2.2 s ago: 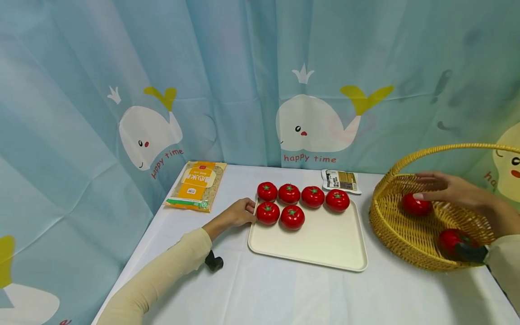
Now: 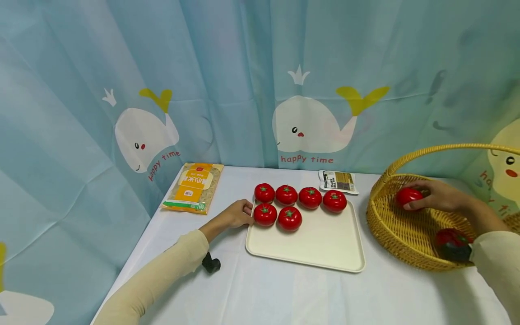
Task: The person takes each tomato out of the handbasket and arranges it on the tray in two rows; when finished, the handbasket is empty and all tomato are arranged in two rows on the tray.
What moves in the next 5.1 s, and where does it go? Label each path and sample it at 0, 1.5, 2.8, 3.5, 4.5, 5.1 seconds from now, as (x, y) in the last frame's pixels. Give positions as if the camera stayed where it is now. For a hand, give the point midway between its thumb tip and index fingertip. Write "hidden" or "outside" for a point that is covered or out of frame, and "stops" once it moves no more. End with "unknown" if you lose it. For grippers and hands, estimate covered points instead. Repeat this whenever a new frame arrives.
red tomato: (409, 199) (411, 202) (385, 215) (370, 221) (349, 224) (340, 226)
right hand: (414, 198) (420, 199) (392, 213) (376, 219) (352, 221) (346, 224)

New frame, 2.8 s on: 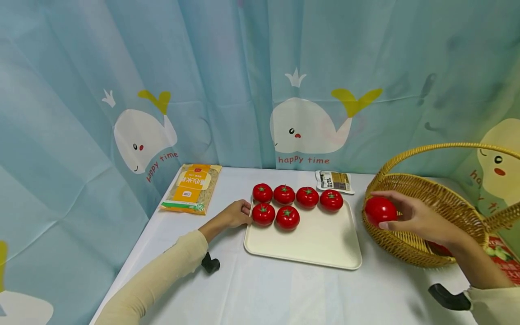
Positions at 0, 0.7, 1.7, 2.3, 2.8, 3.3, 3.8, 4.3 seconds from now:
red tomato: (380, 212) (366, 218) (345, 222) (337, 224) (335, 223) (256, 239) stops
right hand: (386, 210) (371, 217) (348, 219) (343, 222) (340, 221) (336, 223) (324, 221) (285, 236)

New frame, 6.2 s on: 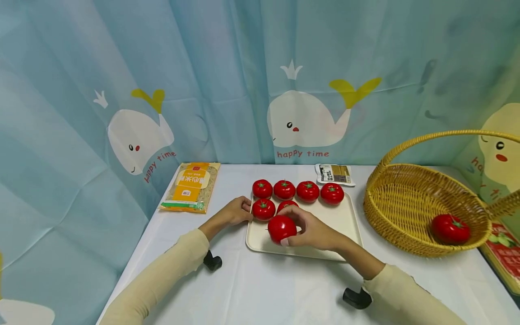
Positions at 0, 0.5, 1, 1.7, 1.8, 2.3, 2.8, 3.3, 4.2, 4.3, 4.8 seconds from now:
red tomato: (282, 229) (316, 217) (322, 214) (319, 214) (319, 213) (316, 213) stops
right hand: (289, 228) (319, 217) (325, 206) (326, 210) (326, 209) (323, 212) (322, 215) (324, 214) (383, 207) (403, 204) (445, 201)

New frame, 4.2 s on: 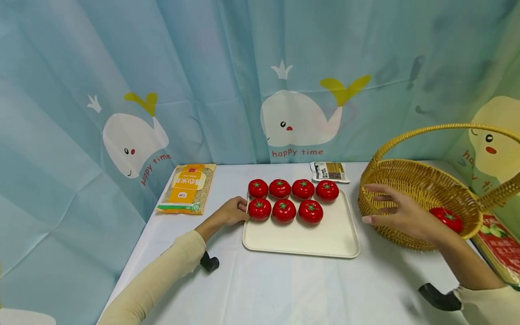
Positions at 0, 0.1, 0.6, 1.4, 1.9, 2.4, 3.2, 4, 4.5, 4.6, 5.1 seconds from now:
red tomato: (445, 221) (445, 221) (445, 221) (445, 221) (445, 221) (408, 199) (395, 196) stops
right hand: (376, 203) (396, 199) (437, 195) (426, 185) (430, 183) (418, 191) (405, 186) (404, 191) stops

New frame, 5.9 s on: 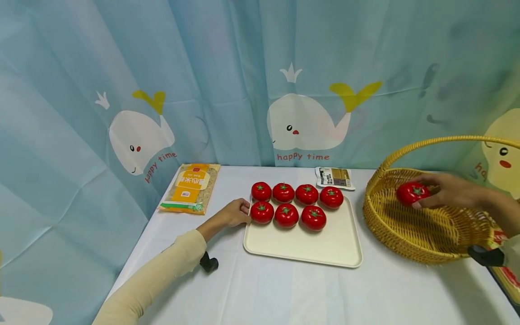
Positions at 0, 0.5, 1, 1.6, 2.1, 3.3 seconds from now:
red tomato: (413, 194) (417, 191) (413, 195) (401, 196) (376, 200) (343, 215)
right hand: (420, 193) (425, 188) (421, 193) (411, 196) (387, 199) (351, 212)

